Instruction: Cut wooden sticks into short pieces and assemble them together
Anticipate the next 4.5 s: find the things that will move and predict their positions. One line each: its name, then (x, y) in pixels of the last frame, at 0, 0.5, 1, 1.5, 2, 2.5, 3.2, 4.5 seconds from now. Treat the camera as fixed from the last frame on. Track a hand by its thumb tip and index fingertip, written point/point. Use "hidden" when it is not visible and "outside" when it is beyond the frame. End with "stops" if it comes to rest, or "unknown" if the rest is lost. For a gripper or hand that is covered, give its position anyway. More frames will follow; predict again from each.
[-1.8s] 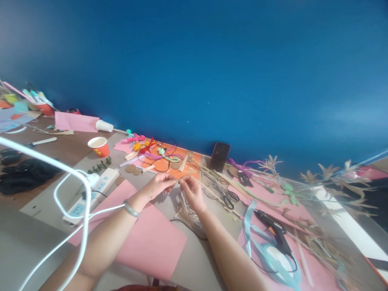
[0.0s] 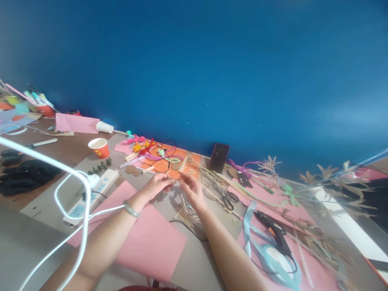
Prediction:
right hand: (180, 182)/(180, 175) (178, 182)/(178, 185) (178, 182)/(178, 185) (179, 181)/(178, 185) (181, 181)/(181, 184) (179, 182)/(180, 186) (181, 181)/(181, 185) (178, 184)/(177, 187)

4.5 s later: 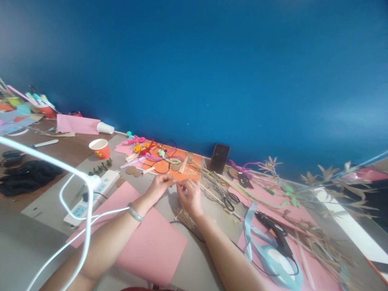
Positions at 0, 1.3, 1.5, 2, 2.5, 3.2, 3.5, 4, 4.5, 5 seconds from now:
small thin wooden strip: (176, 183) (176, 184) (177, 184) (178, 184) (178, 184) (175, 181) (165, 176) hidden hidden hidden
left hand: (177, 180)/(174, 184) (176, 181)/(176, 186) (176, 183)/(177, 187) (177, 184)/(176, 188) (178, 184)/(177, 188) (173, 181)/(171, 182) (163, 173)/(162, 174) (161, 172)/(163, 173) (168, 171)/(170, 170) (172, 172)/(173, 177)
right hand: (179, 185)/(178, 188) (178, 184)/(176, 183) (178, 184)/(178, 185) (179, 183)/(180, 186) (179, 183)/(179, 186) (181, 181)/(181, 184) (189, 176)/(189, 177) (194, 172)/(193, 174) (227, 255)/(224, 259) outside

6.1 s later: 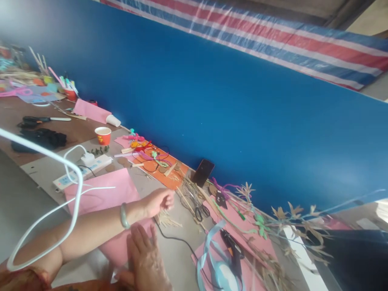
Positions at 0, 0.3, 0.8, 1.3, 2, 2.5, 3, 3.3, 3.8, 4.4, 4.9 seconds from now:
long flat wooden stick: hidden hidden (188, 205) (188, 205) (188, 205) (188, 205) (201, 193) (211, 196) (167, 217) (163, 231) (160, 233)
left hand: (173, 192)/(165, 199) (168, 216)/(163, 218) (154, 204)/(156, 197) (152, 217)/(164, 203) (152, 221)/(163, 204) (157, 215)/(161, 203) (155, 217)/(160, 205) (155, 215)/(159, 206) (157, 206)/(159, 201) (150, 198)/(146, 193) (124, 205)/(132, 197)
right hand: (119, 274)/(127, 238) (120, 272)/(127, 238) (113, 262)/(124, 233) (105, 264)/(126, 233) (181, 238)/(181, 235) (193, 217)/(192, 214) (199, 206)/(198, 208) (204, 212)/(204, 212) (177, 229)/(174, 231) (178, 247)/(174, 247) (178, 253)/(174, 253)

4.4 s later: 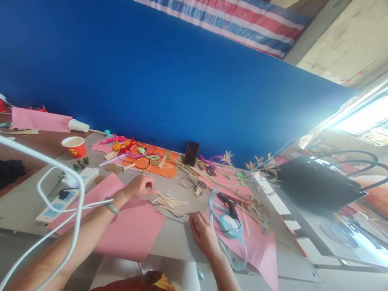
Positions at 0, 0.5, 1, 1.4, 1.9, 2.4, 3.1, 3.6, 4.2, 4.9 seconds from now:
long flat wooden stick: (177, 213) (175, 216) (173, 215) (181, 202) (172, 198) (183, 163) (182, 148) (209, 147) (198, 148) (195, 149)
left hand: (156, 192)/(150, 189) (133, 208)/(137, 198) (143, 186)/(145, 186) (153, 177)/(154, 178) (159, 181)/(157, 184) (164, 189)/(161, 187) (159, 173)/(161, 178) (154, 168)/(154, 172) (158, 177)/(156, 174) (157, 171)/(157, 170)
right hand: (193, 220)/(190, 221) (194, 224)/(192, 226) (194, 223)/(191, 224) (196, 205)/(194, 203) (184, 203)/(183, 202) (190, 168)/(189, 168) (186, 156)/(185, 157) (199, 153)/(198, 155) (192, 155)/(193, 157) (187, 158)/(190, 155)

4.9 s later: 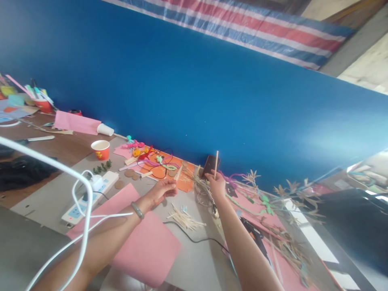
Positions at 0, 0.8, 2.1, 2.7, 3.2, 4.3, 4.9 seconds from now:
long flat wooden stick: (216, 165) (186, 181) (206, 174) (204, 176) (207, 176) (194, 176) (187, 176)
left hand: (176, 185)/(175, 183) (178, 190)/(179, 187) (175, 191)/(181, 184) (174, 190)/(181, 182) (175, 190)/(181, 183) (177, 189)/(174, 192) (178, 190)/(173, 193)
right hand: (207, 174)/(210, 171) (185, 190)/(183, 194) (187, 184)/(187, 187) (186, 184)/(185, 188) (186, 184)/(186, 187) (178, 189)/(179, 193) (177, 189)/(179, 197)

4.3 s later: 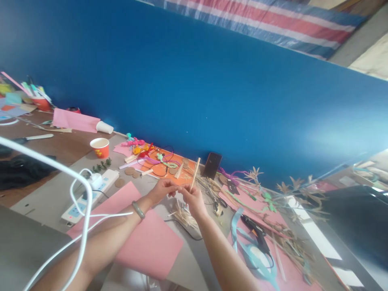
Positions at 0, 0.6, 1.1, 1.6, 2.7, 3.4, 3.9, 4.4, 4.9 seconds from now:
long flat wooden stick: (195, 174) (188, 174) (198, 174) (188, 176) hidden (189, 173) (198, 175) (201, 184) (186, 198)
left hand: (178, 187)/(175, 190) (179, 189)/(174, 191) (178, 185)/(178, 184) (180, 189)/(177, 190) (175, 185)/(173, 189) (177, 187)/(175, 189) (173, 184)/(172, 187) (177, 186)/(174, 189) (179, 201)/(184, 198)

